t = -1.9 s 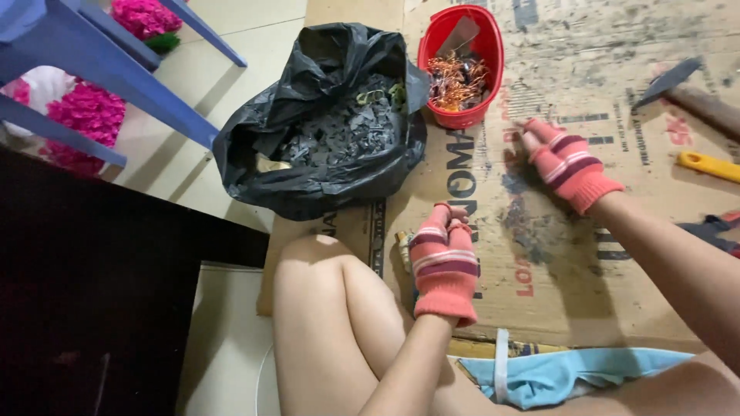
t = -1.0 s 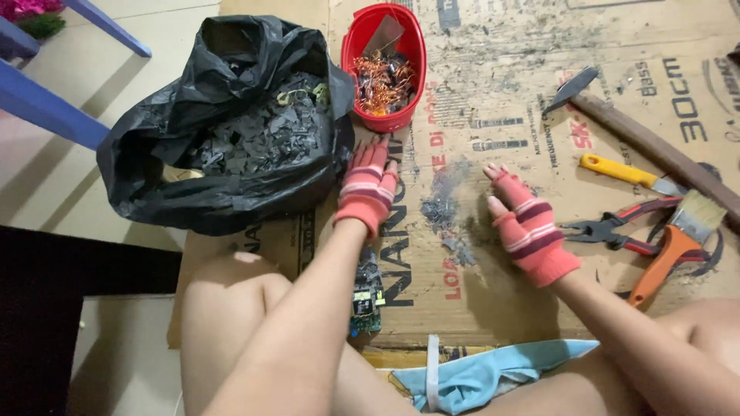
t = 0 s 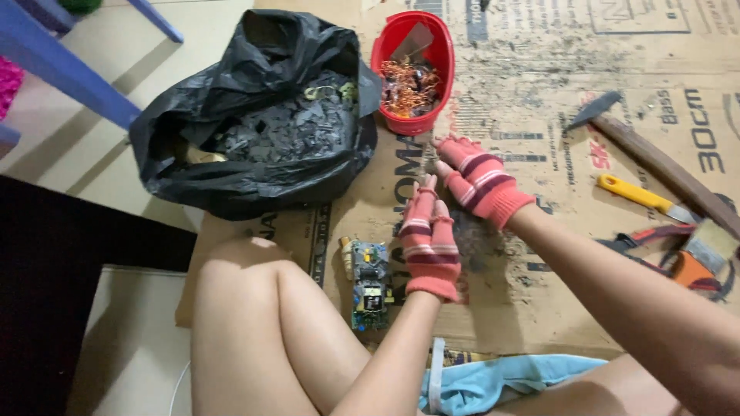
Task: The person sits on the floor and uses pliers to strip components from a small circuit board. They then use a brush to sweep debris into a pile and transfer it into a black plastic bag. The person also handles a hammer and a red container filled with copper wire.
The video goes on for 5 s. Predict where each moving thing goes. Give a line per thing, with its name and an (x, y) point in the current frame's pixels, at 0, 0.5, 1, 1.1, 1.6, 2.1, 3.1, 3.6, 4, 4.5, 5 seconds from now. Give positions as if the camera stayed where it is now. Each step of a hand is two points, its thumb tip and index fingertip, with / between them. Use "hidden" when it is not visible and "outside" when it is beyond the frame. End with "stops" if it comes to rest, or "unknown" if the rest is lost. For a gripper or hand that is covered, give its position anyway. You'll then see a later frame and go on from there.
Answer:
pile of dark debris: (474, 231) (445, 217) (459, 211) (453, 208) (444, 198) (366, 93) hidden hidden hidden hidden hidden
left hand: (441, 199)/(438, 174) (431, 187)/(431, 165) (466, 187)/(472, 172) (453, 180)/(460, 160) (432, 155)/(434, 146) (336, 50)/(340, 26) (238, 51)/(282, 56) (283, 70)/(297, 69) (386, 185)/(386, 166) (398, 223)/(403, 208) (402, 220)/(413, 207)
right hand: (437, 168)/(432, 157) (451, 204)/(439, 192) (464, 201)/(457, 185) (457, 194)/(447, 180) (477, 181)/(453, 163) (410, 54)/(373, 34) (335, 75)/(291, 32) (399, 48)/(363, 48) (528, 149)/(504, 143) (518, 156)/(505, 157) (435, 181)/(425, 181)

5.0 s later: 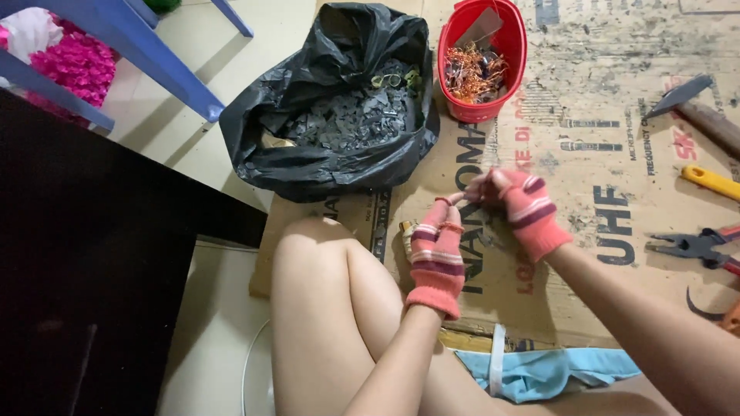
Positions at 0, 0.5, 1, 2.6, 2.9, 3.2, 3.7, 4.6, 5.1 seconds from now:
orange-handled paintbrush: (732, 318) (732, 318) (732, 318) (732, 318) (732, 318) (732, 318) (732, 318) (672, 243) (543, 294)
left hand: (454, 209)/(465, 197) (500, 209)/(491, 187) (485, 210)/(484, 181) (335, 63)/(351, 64) (343, 84)/(371, 69) (420, 193)/(426, 185) (449, 251)/(405, 246) (465, 256)/(411, 251) (465, 258)/(415, 252)
right hand: (487, 171)/(476, 171) (587, 185)/(575, 167) (521, 233)/(513, 196) (343, 67)/(331, 65) (537, 184)/(529, 168) (577, 280)/(573, 280) (642, 285)/(672, 278) (676, 238)/(685, 227) (532, 264)/(552, 258)

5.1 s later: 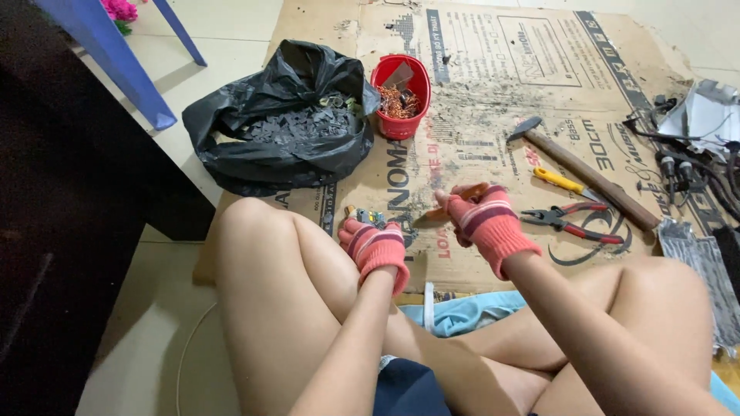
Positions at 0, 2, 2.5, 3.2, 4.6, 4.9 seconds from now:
small circuit board: (369, 223) (369, 223) (369, 223) (384, 228) (467, 248) (468, 245)
orange-handled paintbrush: (445, 211) (519, 202) (468, 183) (548, 202) stops
left hand: (392, 224)/(353, 223) (349, 177)/(330, 148) (361, 151)/(345, 114) (403, 243)/(360, 231) (432, 248)/(411, 239) (493, 204)/(482, 198)
right hand: (438, 198)/(451, 201) (524, 195)/(528, 197) (468, 176)/(470, 173) (587, 237)/(597, 220) (570, 221)/(566, 217) (556, 201)/(537, 203)

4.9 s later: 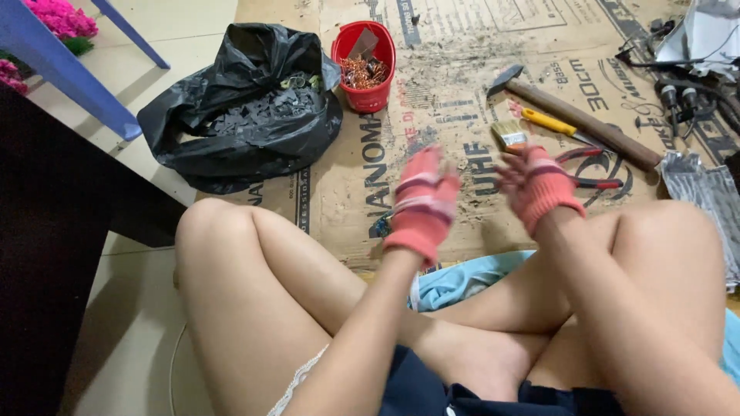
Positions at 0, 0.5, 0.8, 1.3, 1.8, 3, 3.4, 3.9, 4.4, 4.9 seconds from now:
small circuit board: (390, 222) (390, 222) (390, 222) (390, 222) (390, 222) (397, 211) (399, 213) (397, 214) (406, 213) (409, 213)
left hand: (452, 160)/(444, 155) (468, 108)/(472, 98) (365, 110)/(371, 114) (410, 116)/(409, 134) (374, 147)/(369, 143) (398, 231)/(381, 212) (399, 231)/(380, 212) (401, 234)/(383, 211) (406, 237)/(389, 214) (407, 238)/(389, 213)
right hand: (526, 145)/(509, 151) (452, 91)/(414, 102) (430, 71)/(405, 88) (394, 104)/(395, 105) (440, 185)/(425, 172) (467, 198)/(470, 206) (467, 202)/(474, 207) (424, 235)/(412, 202) (394, 273)/(386, 229) (405, 268)/(393, 225)

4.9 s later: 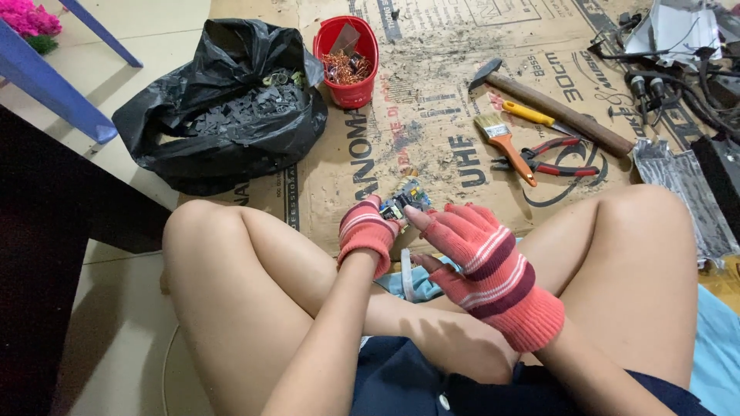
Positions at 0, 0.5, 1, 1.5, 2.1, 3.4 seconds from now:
small circuit board: (407, 203) (405, 209) (412, 208) (405, 208) (407, 211) (410, 235)
left hand: (403, 230)/(383, 207) (402, 231)/(382, 206) (403, 229)/(389, 207) (400, 224)/(391, 203) (398, 230)/(391, 210) (373, 214)/(342, 210)
right hand: (411, 254)/(400, 211) (465, 232)/(473, 192) (451, 229)/(450, 223) (403, 180)/(394, 167) (406, 196)/(401, 191) (459, 208)/(446, 190)

